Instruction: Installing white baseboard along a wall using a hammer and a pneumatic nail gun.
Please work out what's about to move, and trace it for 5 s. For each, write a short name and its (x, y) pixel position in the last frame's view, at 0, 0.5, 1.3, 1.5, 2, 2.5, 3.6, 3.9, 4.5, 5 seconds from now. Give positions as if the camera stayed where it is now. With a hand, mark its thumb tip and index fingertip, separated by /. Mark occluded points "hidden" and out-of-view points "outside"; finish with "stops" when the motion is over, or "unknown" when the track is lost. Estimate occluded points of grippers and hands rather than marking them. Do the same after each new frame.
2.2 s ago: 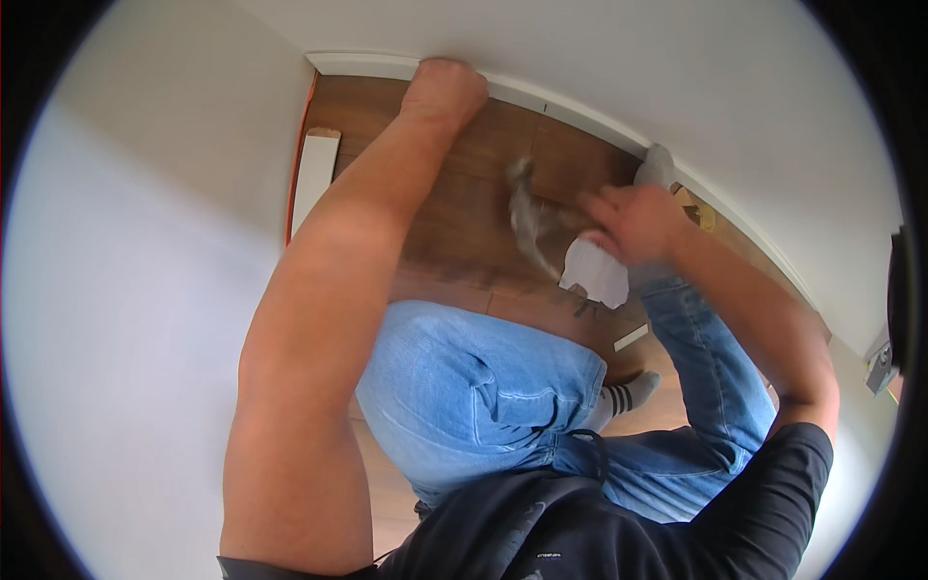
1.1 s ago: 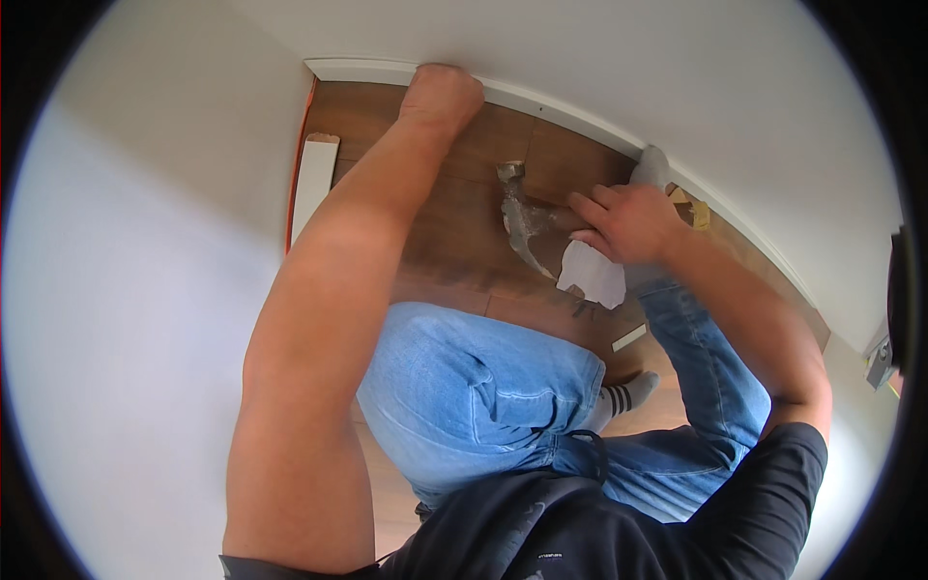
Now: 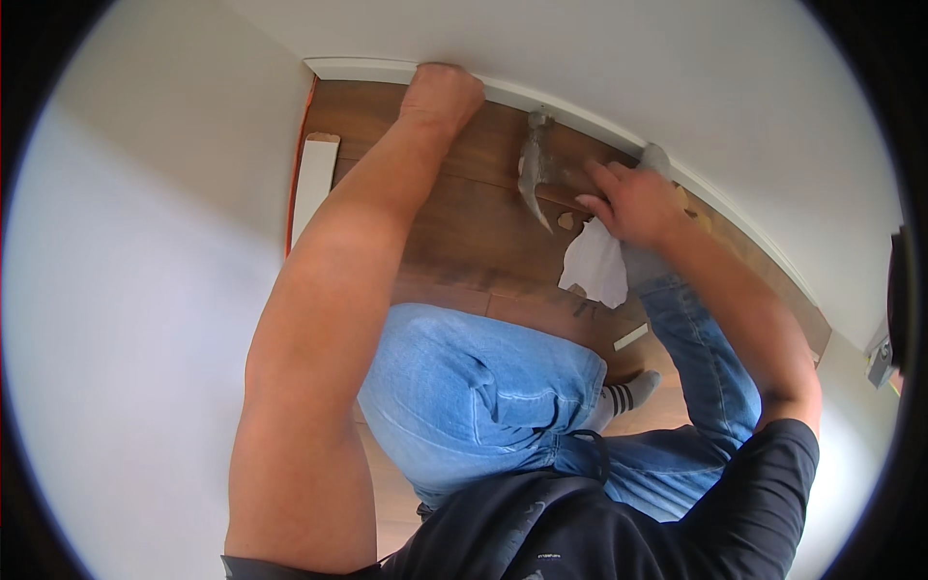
claw hammer with wooden handle: (577, 178) (578, 183) (579, 216) (564, 255) (538, 254) (527, 247) (529, 244) (529, 269) (580, 304) (801, 382)
left hand: (449, 96)/(448, 100) (447, 97)/(447, 99) (448, 97)/(447, 101) (446, 96)/(447, 99) (445, 90)/(443, 92) (446, 82)/(430, 61) (385, 263)/(383, 242) (388, 265)/(386, 247) (363, 243)/(364, 235) (324, 132)/(326, 130)
right hand: (583, 199)/(589, 166) (587, 201)/(593, 168) (588, 235)/(597, 203) (570, 276)/(581, 244) (535, 273)/(554, 246) (520, 266)/(535, 235) (511, 246)/(524, 228) (517, 275)/(535, 260) (567, 319)/(584, 290) (805, 372)/(808, 354)

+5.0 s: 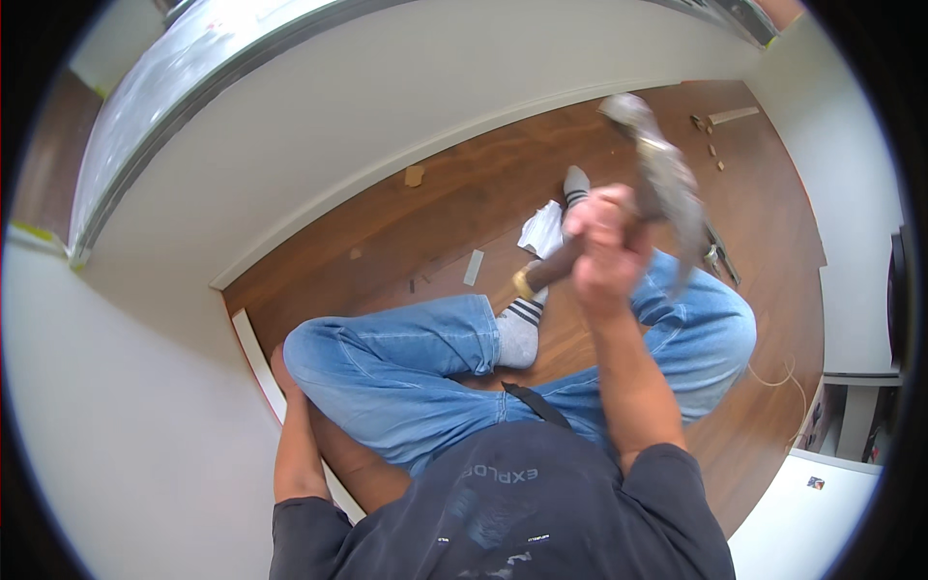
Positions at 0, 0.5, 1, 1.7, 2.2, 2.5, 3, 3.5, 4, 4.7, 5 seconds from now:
claw hammer with wooden handle: (609, 225) (691, 289) (707, 311) (618, 127) (568, 101) (609, 140) (545, 97) (507, 90) (502, 96) (550, 144) (551, 155)
torn white paper scrap: (542, 231) (542, 231) (526, 146) (350, 334) (334, 325) (322, 333) stops
left hand: (283, 344)/(283, 341) (512, 240)/(490, 215) (506, 138)/(495, 133) (327, 327)/(328, 335) (311, 322)/(312, 331) (363, 190)/(358, 194) (445, 135)/(449, 153) stops
right hand: (599, 219)/(597, 204) (707, 279)/(704, 265) (728, 299)/(721, 296) (636, 102)/(633, 118) (573, 73)/(573, 87) (614, 114)/(619, 130) (545, 80)/(550, 84) (491, 78)/(499, 81) (486, 87)/(494, 84) (533, 148)/(533, 143) (533, 154)/(542, 146)

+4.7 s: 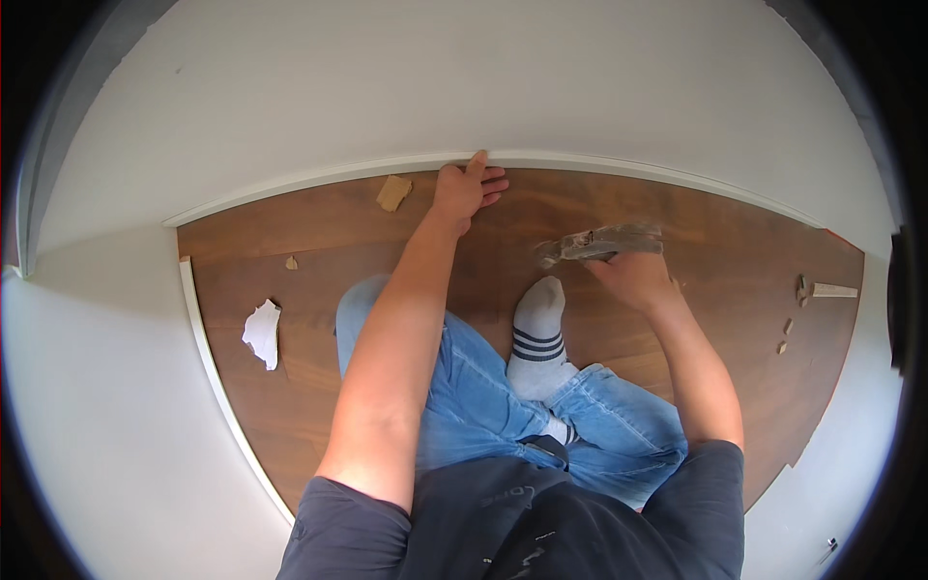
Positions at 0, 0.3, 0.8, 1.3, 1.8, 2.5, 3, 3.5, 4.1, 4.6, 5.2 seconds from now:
claw hammer with wooden handle: (616, 249) (620, 242) (638, 256) (649, 256) stops
yellow pneumatic nail gun: (706, 422) (706, 422) (706, 422) (706, 422) (717, 428) (725, 542) (682, 562) (637, 564) (653, 571) (648, 524) (687, 564)
strip of nails: hidden hidden hidden hidden hidden hidden (411, 333) (378, 310) hidden hidden hidden
left hand: (483, 150)/(488, 167) (477, 149)/(484, 163) (444, 139)/(447, 145) (432, 139)/(437, 145) (478, 139)/(487, 153) (460, 147)/(454, 134) (396, 367)/(384, 353) (380, 326)/(376, 322) (623, 479)/(601, 471) (642, 457)/(626, 406) outside/(626, 538)
right hand: (582, 251)/(590, 237) (593, 235)/(616, 222) (629, 255)/(649, 241) (679, 428)/(690, 422) (702, 422)/(714, 414) (768, 565)/(769, 532) outside/(738, 555) (687, 574)/(705, 522) (669, 547)/(659, 540) (670, 540)/(670, 516) (708, 548)/(723, 505)

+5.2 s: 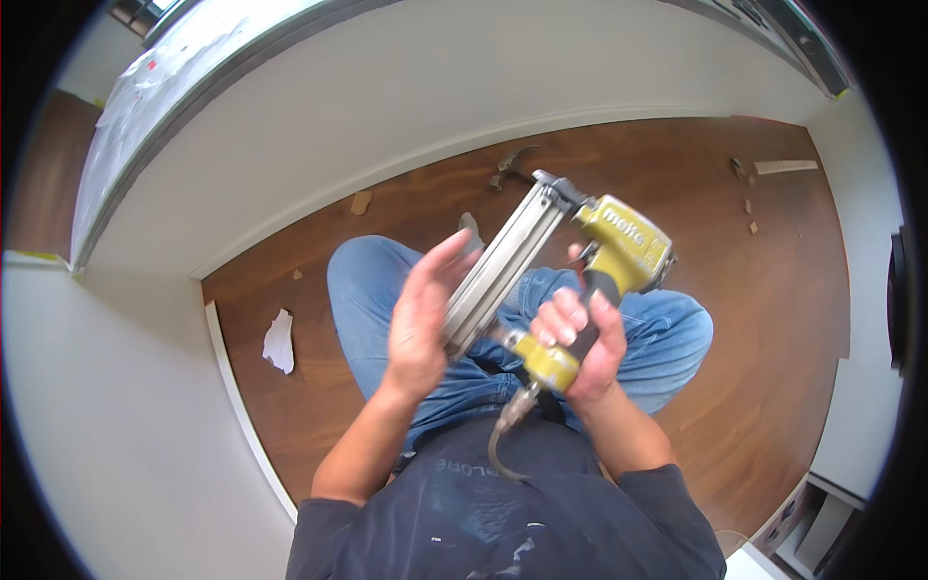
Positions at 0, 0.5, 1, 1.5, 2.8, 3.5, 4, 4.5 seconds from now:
claw hammer with wooden handle: (528, 180) (528, 180) (528, 180) (548, 180) (448, 119) (605, 216) stops
yellow pneumatic nail gun: (558, 275) (551, 305) (525, 326) stops
left hand: (437, 290)/(456, 245) (425, 180)/(430, 184) (406, 160)/(419, 173) (404, 159)/(412, 175) (407, 160)/(417, 172) (397, 165)/(407, 175) (394, 167)/(404, 177) (403, 159)/(416, 171)
right hand: (614, 289)/(588, 245) (568, 347)/(552, 295) (540, 350)/(522, 313) (551, 195)/(551, 173) (432, 119)/(440, 118) (591, 214)/(603, 204) (556, 355)/(539, 379) (553, 336)/(527, 364)

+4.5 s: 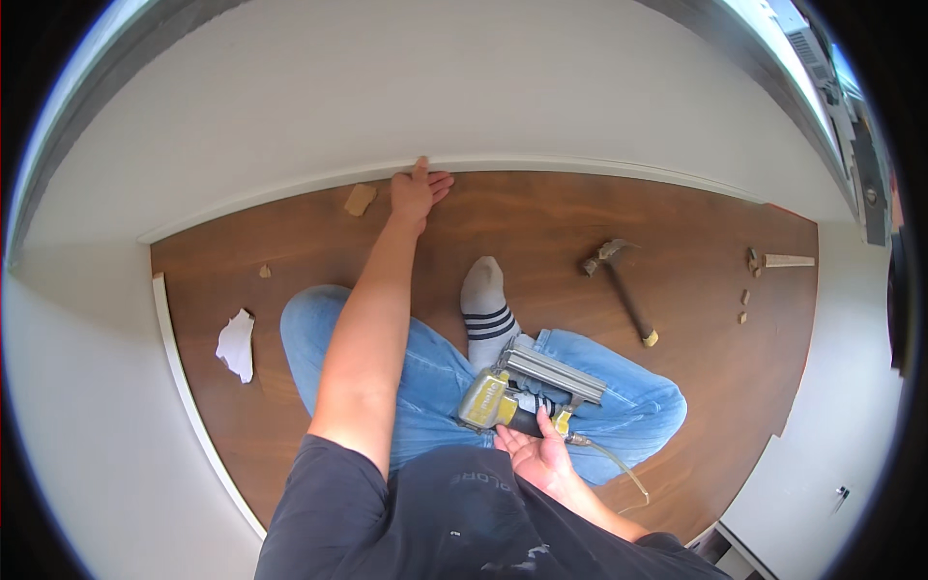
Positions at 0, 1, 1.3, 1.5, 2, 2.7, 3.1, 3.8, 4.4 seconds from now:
yellow pneumatic nail gun: (522, 397) (525, 223) (520, 225) (513, 218) (461, 222) (441, 212) (441, 213) (439, 219) (441, 211)
left hand: (425, 156)/(433, 171) (427, 161)/(429, 175) (427, 163)/(431, 176) (424, 162)/(430, 176) (415, 165)/(436, 176) (402, 165)/(432, 170) (406, 166)/(433, 171) (403, 164)/(437, 175) (411, 163)/(432, 167)
right hand: (541, 407)/(505, 421) (516, 246)/(529, 240) (507, 259)/(521, 224) (500, 254)/(513, 217) (453, 243)/(466, 213) (439, 245)/(456, 207) (441, 245)/(455, 209) (443, 254)/(454, 213) (442, 239)/(458, 207)

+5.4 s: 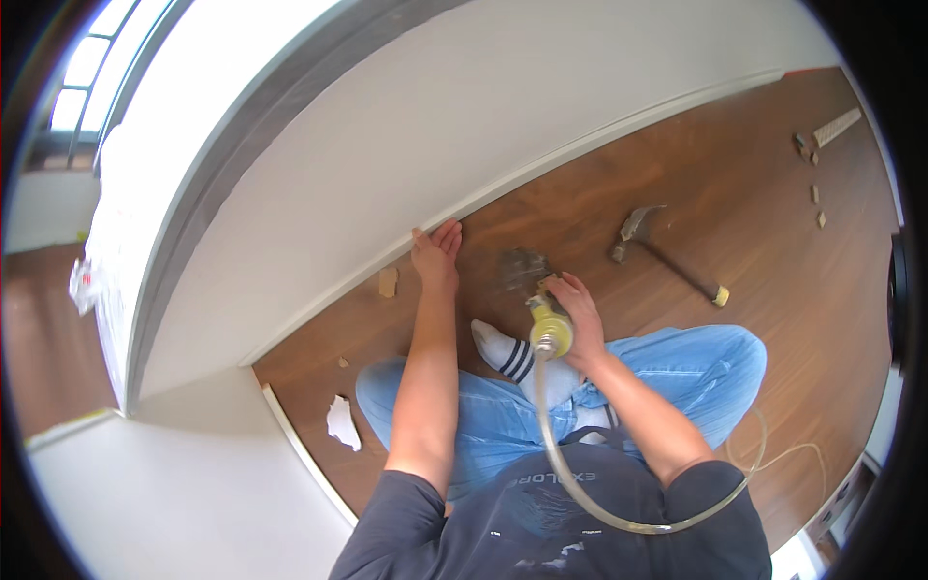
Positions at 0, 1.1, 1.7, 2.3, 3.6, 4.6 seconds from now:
claw hammer with wooden handle: (667, 260) (667, 260) (667, 260) (667, 260) (657, 266) (696, 105)
yellow pneumatic nail gun: (539, 297) hidden (816, 343) (799, 302) (796, 285) hidden
left hand: (415, 229)/(433, 221) (376, 353)/(367, 340) (350, 343)/(348, 333) (411, 359)/(407, 359) (406, 392)/(402, 394) (573, 140)/(576, 152)

